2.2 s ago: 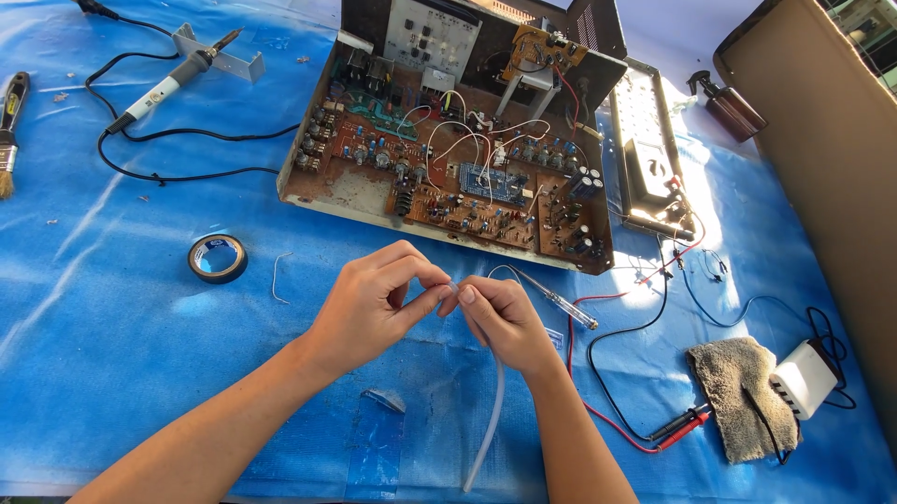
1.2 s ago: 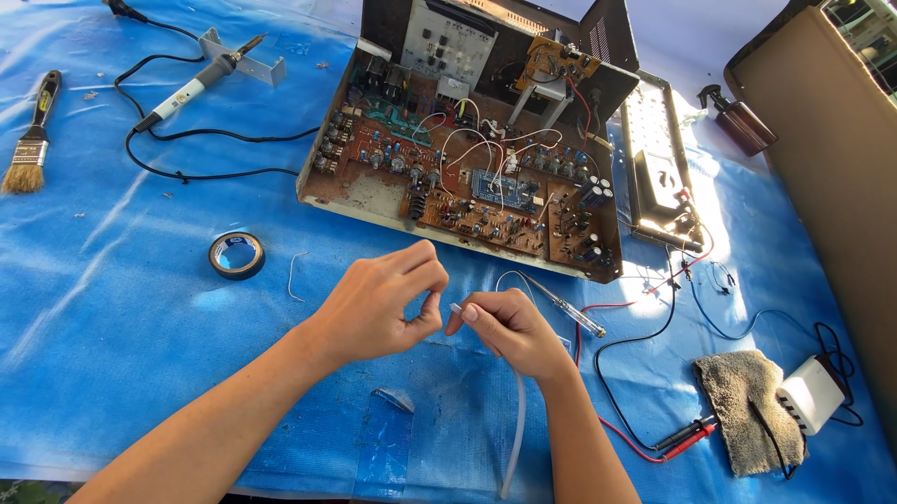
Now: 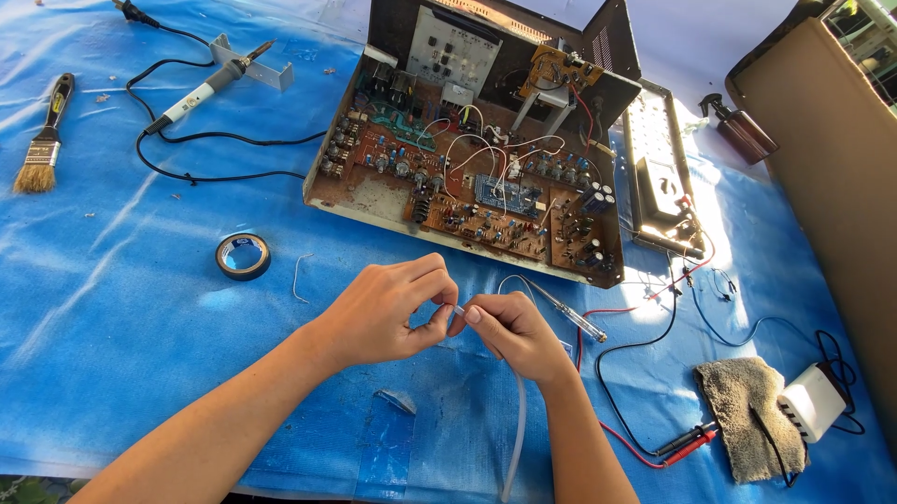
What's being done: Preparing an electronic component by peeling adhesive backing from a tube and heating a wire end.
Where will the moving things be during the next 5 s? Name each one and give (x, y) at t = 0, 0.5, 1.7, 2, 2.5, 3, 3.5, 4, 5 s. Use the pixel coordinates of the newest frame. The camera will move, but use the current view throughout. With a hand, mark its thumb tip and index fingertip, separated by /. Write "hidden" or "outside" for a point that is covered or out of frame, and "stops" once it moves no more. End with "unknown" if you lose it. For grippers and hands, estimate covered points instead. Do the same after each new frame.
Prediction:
translucent white flexible tube (glue stick): (521, 389) (520, 388) (465, 225) (468, 201) (489, 197) (493, 197) (489, 198) (487, 201) (458, 231)
left hand: (446, 306)/(445, 310) (446, 305)/(444, 308) (403, 219)/(402, 214) (396, 209)/(394, 204) (416, 239)/(416, 232) (417, 239)/(422, 225) (418, 242)/(427, 214) (421, 243)/(426, 219) (430, 256)/(413, 260)
right hand: (465, 307)/(466, 347) (464, 307)/(471, 348) (513, 281)/(481, 275) (535, 260)/(508, 258) (539, 264)/(518, 253) (540, 266)/(521, 255) (540, 266)/(522, 254) (540, 267)/(521, 252) (486, 274)/(490, 267)

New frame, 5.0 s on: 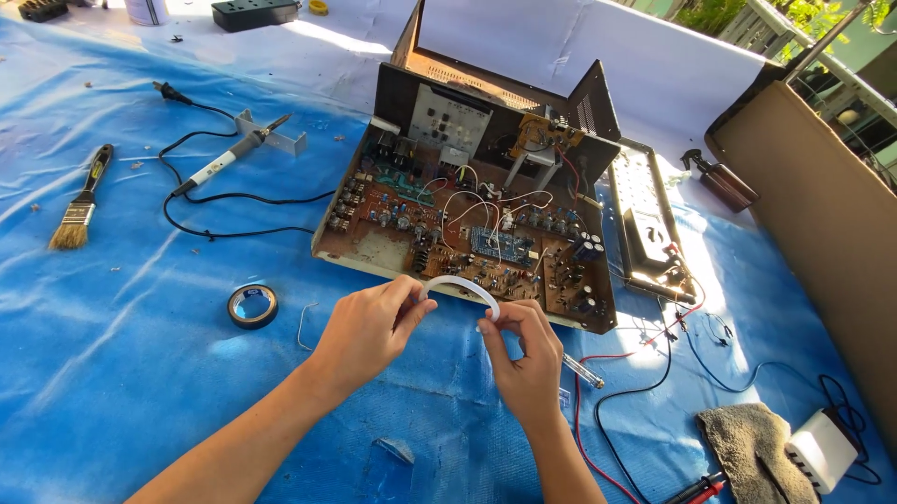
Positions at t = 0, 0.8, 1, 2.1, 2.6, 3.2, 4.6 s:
translucent white flexible tube (glue stick): (457, 281) (449, 292) (450, 300) (438, 336) (448, 353) (462, 354) (474, 250)
left hand: (432, 305)/(416, 309) (406, 300)/(410, 303) (407, 301)/(412, 297) (407, 296)/(421, 285) (414, 328)/(431, 325) (428, 343)/(443, 342) (399, 283)/(403, 253)
right hand: (484, 321)/(488, 315) (490, 316)/(492, 308) (494, 311)/(497, 303) (485, 312)/(485, 305) (491, 308)/(483, 300) (504, 302)/(499, 295) (526, 309)/(527, 297)

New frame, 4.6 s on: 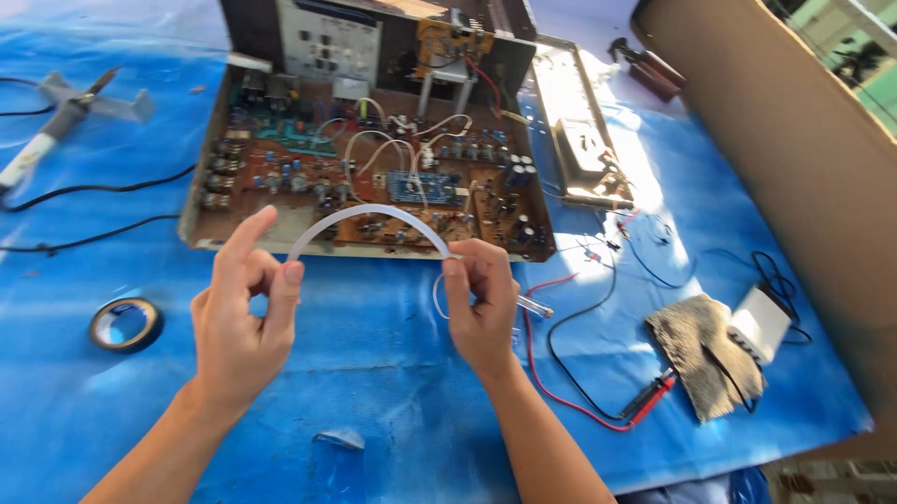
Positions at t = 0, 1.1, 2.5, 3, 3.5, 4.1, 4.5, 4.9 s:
translucent white flexible tube (glue stick): (373, 209) (379, 242) (326, 204) (356, 282) (367, 257) (350, 262) (350, 277) (355, 288)
left hand: (289, 267)/(285, 230) (328, 319)/(341, 313) (368, 371)/(355, 349) (334, 466)/(359, 395) (307, 307)/(306, 242) (304, 275)/(301, 257) (306, 274)/(304, 274) (301, 287)/(311, 264)
right hand: (448, 264)/(447, 251) (463, 297)/(417, 281) (657, 307)/(623, 284) (430, 261)/(412, 250) (443, 265)/(442, 252) (419, 266)/(417, 250) (411, 270)/(409, 261) (425, 275)/(418, 270)

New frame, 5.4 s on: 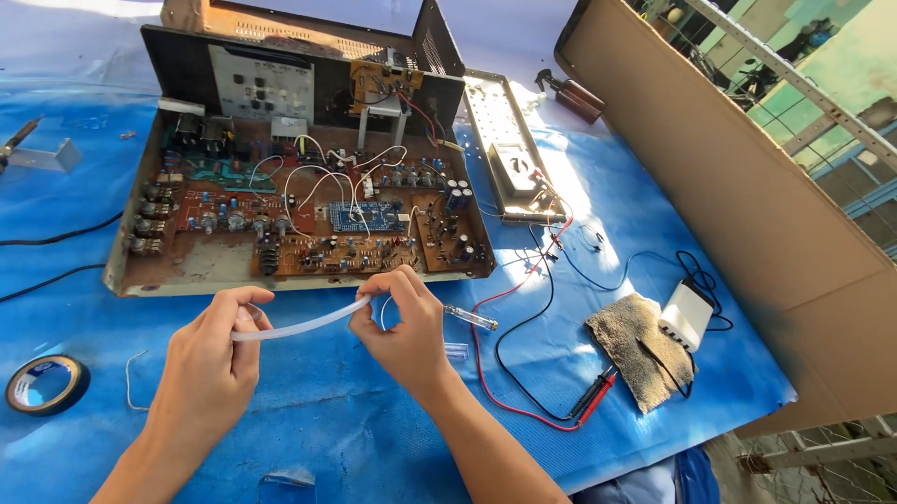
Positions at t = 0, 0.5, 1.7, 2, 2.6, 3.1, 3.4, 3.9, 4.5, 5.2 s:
translucent white flexible tube (glue stick): (301, 328) (300, 316) (300, 260) (293, 289) (286, 317) (285, 297) (307, 266) (306, 278) (307, 349) (312, 345)
left hand: (248, 310)/(269, 302) (248, 307)/(276, 296) (219, 303)/(270, 289) (208, 290)/(210, 351) (216, 295)/(169, 362) (223, 296)/(189, 361) (227, 307)/(247, 332) (253, 314)/(252, 296) (264, 323)/(263, 294) (261, 329)/(277, 299)
right hand: (366, 303)/(361, 294) (373, 290)/(367, 282) (378, 287)/(373, 281) (371, 286)/(365, 274) (358, 302)/(362, 297) (343, 309)/(345, 299) (368, 293)/(372, 280) (377, 282)/(379, 269) (337, 308)/(345, 302) (361, 284)/(364, 282)

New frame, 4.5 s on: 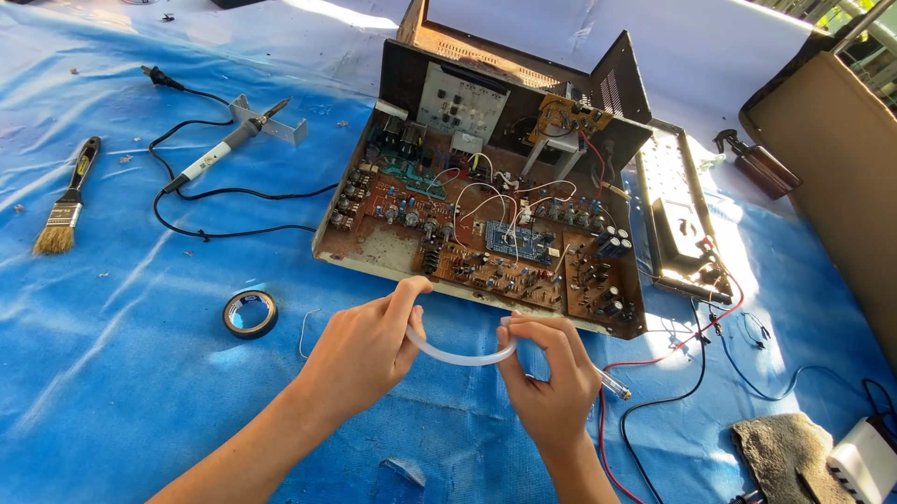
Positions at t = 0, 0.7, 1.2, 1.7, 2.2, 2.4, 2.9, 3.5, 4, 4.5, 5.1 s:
translucent white flexible tube (glue stick): (458, 360) (464, 359) (455, 378) (470, 286) (475, 277) (471, 282) (476, 304) (479, 303) (479, 308) (486, 325) (481, 364)
left hand: (423, 322)/(429, 295) (425, 328)/(446, 305) (426, 329)/(447, 327) (423, 307)/(434, 310) (423, 295)/(433, 283) (415, 298)/(439, 278) (399, 342)/(450, 307) (445, 348)/(464, 298) (449, 399)/(467, 302) (455, 413)/(472, 325) (452, 348)/(466, 358)
right hand: (498, 332)/(509, 329) (522, 314)/(528, 314) (496, 328)/(502, 321) (518, 324)/(517, 320) (537, 331)/(541, 305) (532, 336)/(524, 307) (565, 369)/(504, 304) (562, 397)/(499, 297) (567, 401)/(499, 308) (595, 417)/(502, 325) (584, 416)/(494, 361)

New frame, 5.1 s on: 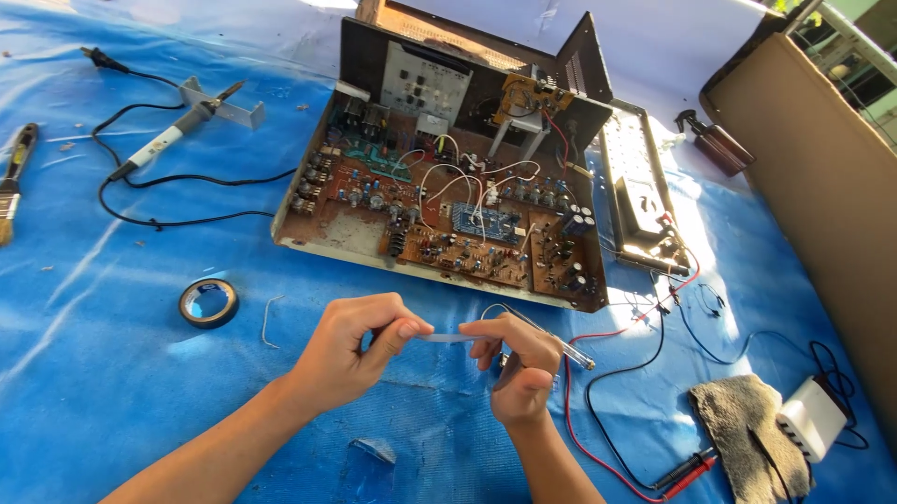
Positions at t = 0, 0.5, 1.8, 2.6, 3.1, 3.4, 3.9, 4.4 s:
translucent white flexible tube (glue stick): (446, 337) (437, 355) (419, 358) (446, 289) (449, 290) (459, 292) (457, 289) (466, 288)
left hand: (416, 324)/(432, 334) (409, 316)/(417, 346) (392, 298)/(396, 347) (381, 289)/(407, 286) (383, 291)/(403, 287) (399, 309)/(419, 287) (359, 309)/(398, 284) (351, 317)/(412, 289)
right hand: (542, 379)/(460, 336) (511, 353)/(454, 351) (476, 375)/(435, 360) (573, 367)/(491, 301) (593, 378)/(492, 308) (616, 377)/(504, 307) (627, 361)/(507, 309) (634, 364)/(511, 306)

